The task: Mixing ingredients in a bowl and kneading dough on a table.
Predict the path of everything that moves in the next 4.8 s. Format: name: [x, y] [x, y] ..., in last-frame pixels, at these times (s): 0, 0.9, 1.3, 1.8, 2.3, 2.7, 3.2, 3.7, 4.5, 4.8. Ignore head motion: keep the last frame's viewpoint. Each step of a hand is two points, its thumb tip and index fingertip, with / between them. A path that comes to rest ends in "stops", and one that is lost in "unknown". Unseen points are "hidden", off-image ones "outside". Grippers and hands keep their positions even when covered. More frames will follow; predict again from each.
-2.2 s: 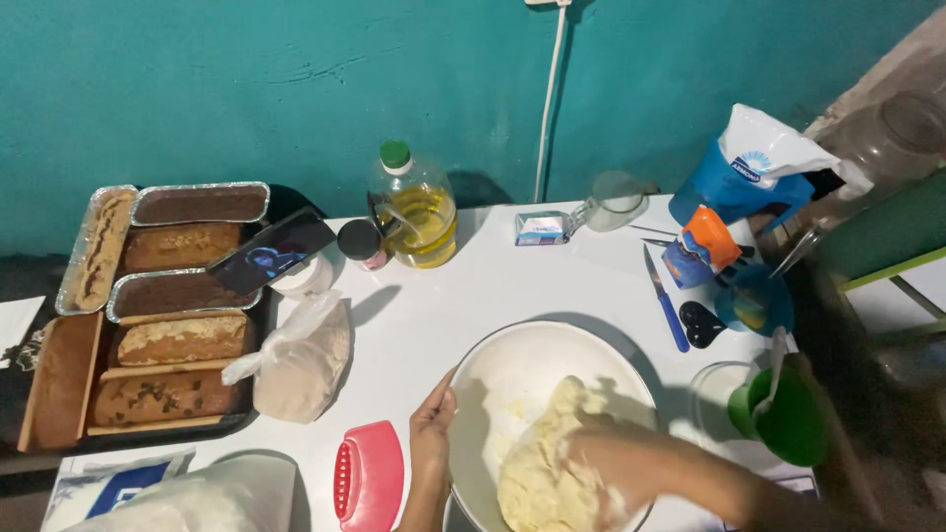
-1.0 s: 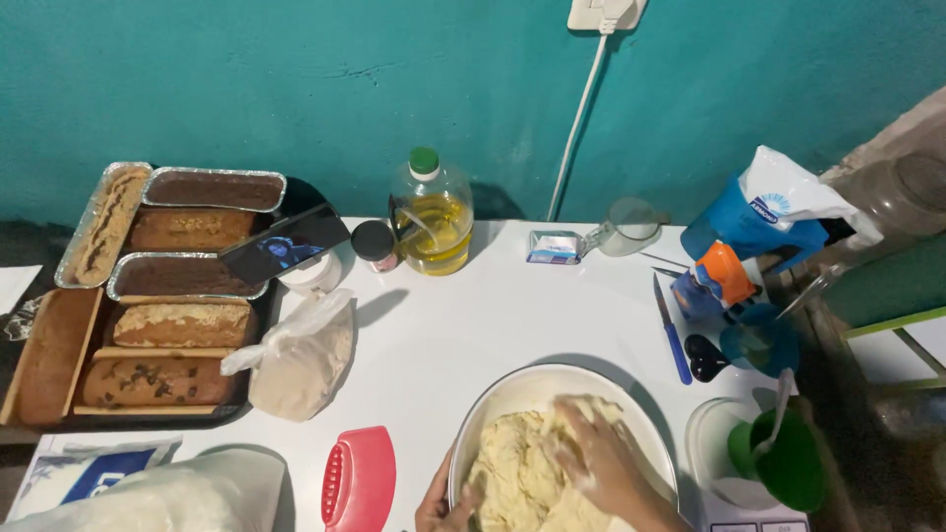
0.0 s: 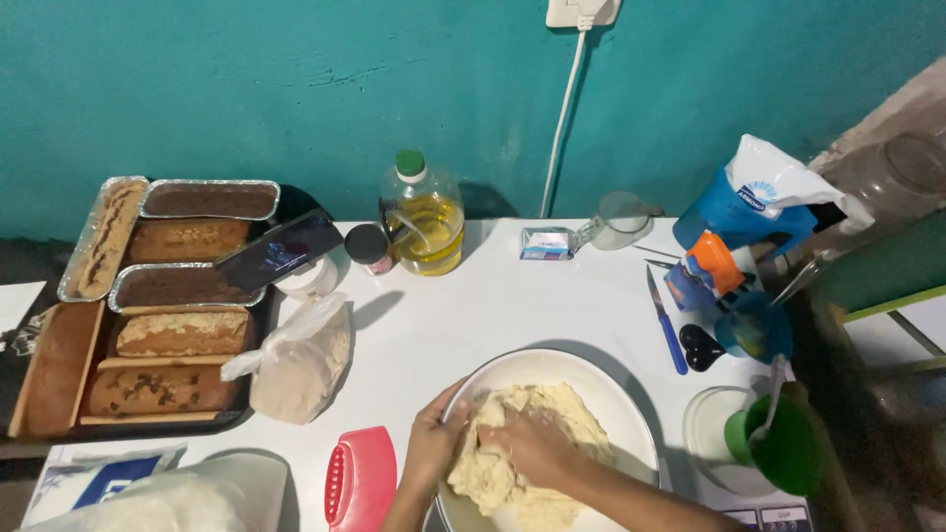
large white mixing bowl: [547, 454] [539, 440] [537, 437] [538, 436] [516, 433] [533, 443] [541, 446] stops
pale yellow lump of dough: [529, 454] [524, 453] [529, 464] [515, 435] [510, 443] [503, 473] [522, 456] [519, 459] [556, 453] [524, 436]
left hand: [472, 405]/[479, 389] [447, 395]/[452, 376] [458, 378]/[464, 363] [456, 381]/[459, 366] [427, 413]/[419, 394] [439, 399]/[444, 384] [446, 403]/[451, 389] [447, 403]/[450, 386] [458, 395]/[458, 381] [457, 395]/[459, 379]
right hand: [504, 451]/[482, 439] [489, 393]/[469, 394] [535, 513]/[546, 489] [541, 464]/[534, 454] [534, 402]/[548, 376] [462, 479]/[463, 456] [541, 505]/[510, 456] [553, 488]/[521, 453] [594, 515]/[554, 481] [536, 463]/[505, 447]

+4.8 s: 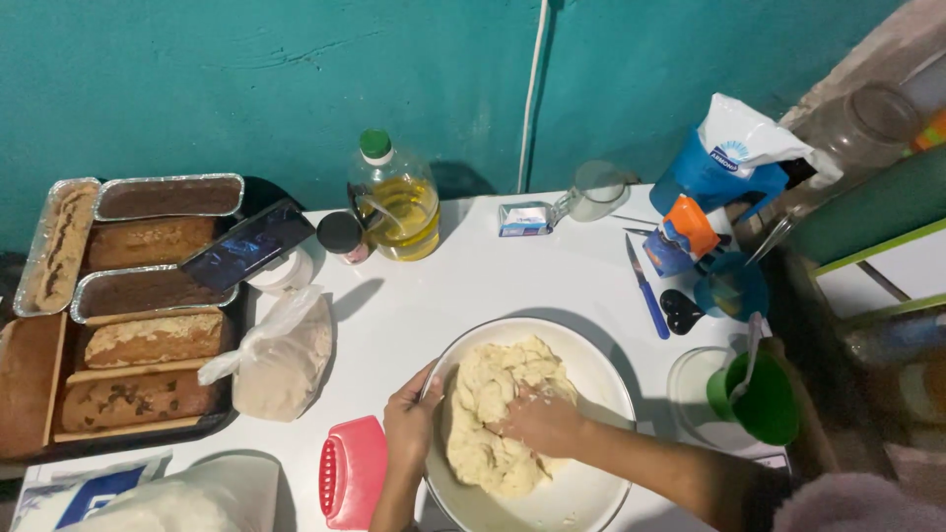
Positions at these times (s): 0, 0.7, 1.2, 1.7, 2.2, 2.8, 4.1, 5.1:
large white mixing bowl: [528, 427] [522, 432] [531, 433] [555, 431] [553, 429] [546, 424] [556, 421] [546, 426]
pale yellow lump of dough: [508, 415] [510, 435] [513, 438] [522, 446] [564, 454] [529, 438] [535, 424] [561, 459]
left hand: [438, 380]/[439, 364] [432, 408]/[427, 390] [433, 425]/[431, 399] [462, 386]/[467, 366] [462, 376]/[466, 361] [457, 425]/[442, 398] [464, 376]/[461, 350] [451, 375]/[459, 363]
right hand: [521, 441]/[490, 427] [545, 444]/[513, 389] [509, 461]/[484, 417] [501, 389]/[487, 387] [587, 482]/[574, 474] [578, 456]/[529, 421] [509, 446]/[500, 387] [565, 501]/[608, 474]

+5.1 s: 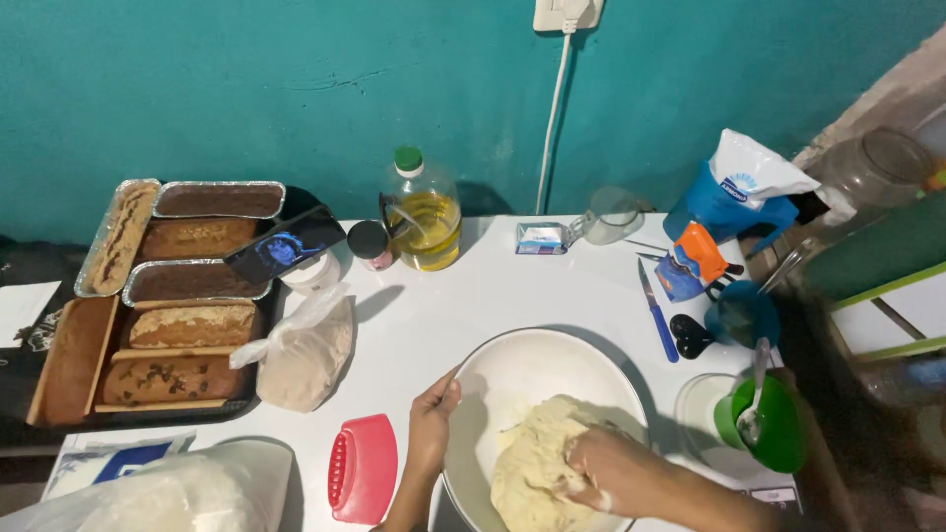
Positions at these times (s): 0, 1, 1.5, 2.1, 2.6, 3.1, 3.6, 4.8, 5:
large white mixing bowl: [545, 434] [537, 426] [540, 432] [531, 435] [546, 433] [542, 426] [521, 415] [538, 420] [542, 422]
pale yellow lump of dough: [559, 467] [526, 440] [541, 466] [515, 452] [529, 469] [538, 429] [526, 416] [526, 437] [533, 433]
left hand: [456, 378]/[464, 367] [444, 415]/[444, 395] [449, 388]/[452, 372] [451, 427]/[440, 398] [466, 374]/[465, 357] [458, 380]/[455, 364] [439, 414]/[424, 391] [441, 390]/[451, 375] [443, 386]/[450, 373]
right hand: [560, 509]/[604, 485] [509, 365]/[509, 367] [531, 476]/[550, 465] [508, 402]/[501, 377] [507, 512]/[481, 495] [535, 434]/[519, 418] [540, 375]/[556, 363] [475, 434]/[469, 430] [532, 374]/[509, 348]

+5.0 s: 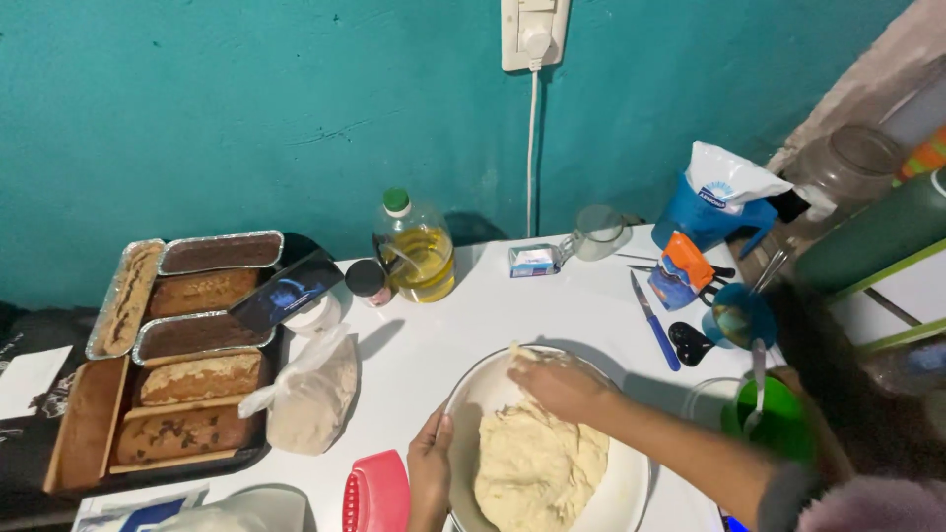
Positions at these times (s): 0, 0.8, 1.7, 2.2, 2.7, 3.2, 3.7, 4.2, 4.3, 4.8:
pale yellow lump of dough: [540, 460] [531, 487] [546, 445] [547, 456] [542, 497] [556, 464] [536, 463] [543, 454] [539, 459] [537, 466]
left hand: [446, 418]/[453, 405] [454, 423]/[458, 409] [461, 421]/[462, 404] [456, 440]/[455, 423] [452, 426]/[458, 410] stops
right hand: [534, 399]/[510, 374] [472, 450]/[485, 434] [523, 445]/[515, 408] [569, 400]/[582, 392] [525, 441]/[534, 473] [558, 473]/[538, 431] [538, 451]/[525, 439] [595, 429]/[589, 408] [594, 453]/[595, 430] [515, 407]/[510, 412]

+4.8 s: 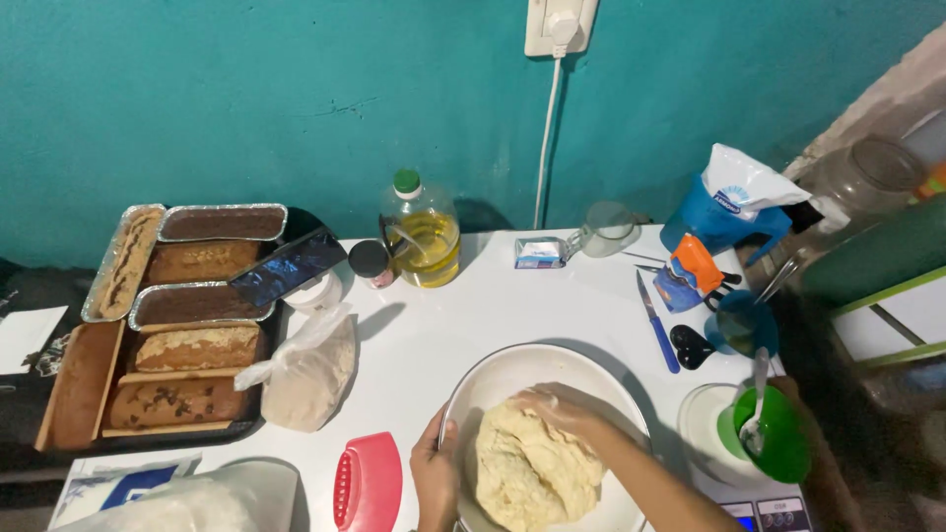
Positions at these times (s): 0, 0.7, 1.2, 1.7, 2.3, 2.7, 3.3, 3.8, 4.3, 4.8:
large white mixing bowl: [547, 448] [551, 450] [543, 441] [548, 457] [542, 451] [545, 469] [548, 463] [554, 461] stops
pale yellow lump of dough: [535, 464] [545, 474] [529, 454] [529, 500] [526, 457] [527, 485] [553, 490] [533, 463] [538, 472] [545, 487]
left hand: [449, 420]/[450, 405] [455, 413]/[455, 401] [451, 412]/[449, 397] [458, 411]/[458, 398] [454, 405]/[458, 392] [463, 436]/[456, 410] [481, 397]/[482, 380] [475, 397]/[475, 382] [457, 444]/[453, 427] [452, 416]/[455, 405]
right hand: [517, 404]/[511, 408] [536, 487]/[529, 440] [564, 428]/[579, 386] [503, 495]/[492, 489] [537, 478]/[513, 434] [538, 443]/[540, 415] outside [481, 477]/[495, 431] [530, 389]/[526, 401] [573, 527]/[554, 496]

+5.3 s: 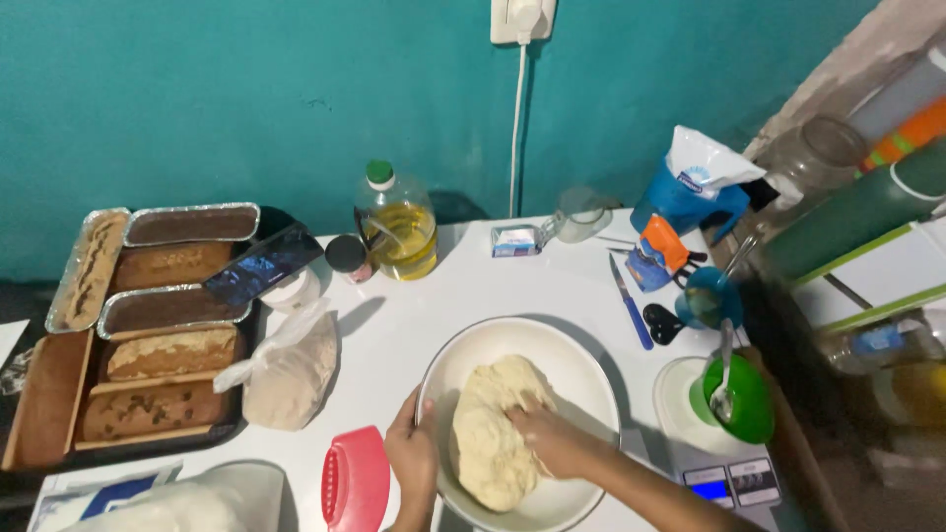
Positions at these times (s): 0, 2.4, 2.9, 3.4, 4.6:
large white mixing bowl: [517, 424] hidden outside outside outside
pale yellow lump of dough: [500, 432] hidden hidden hidden [520, 445]

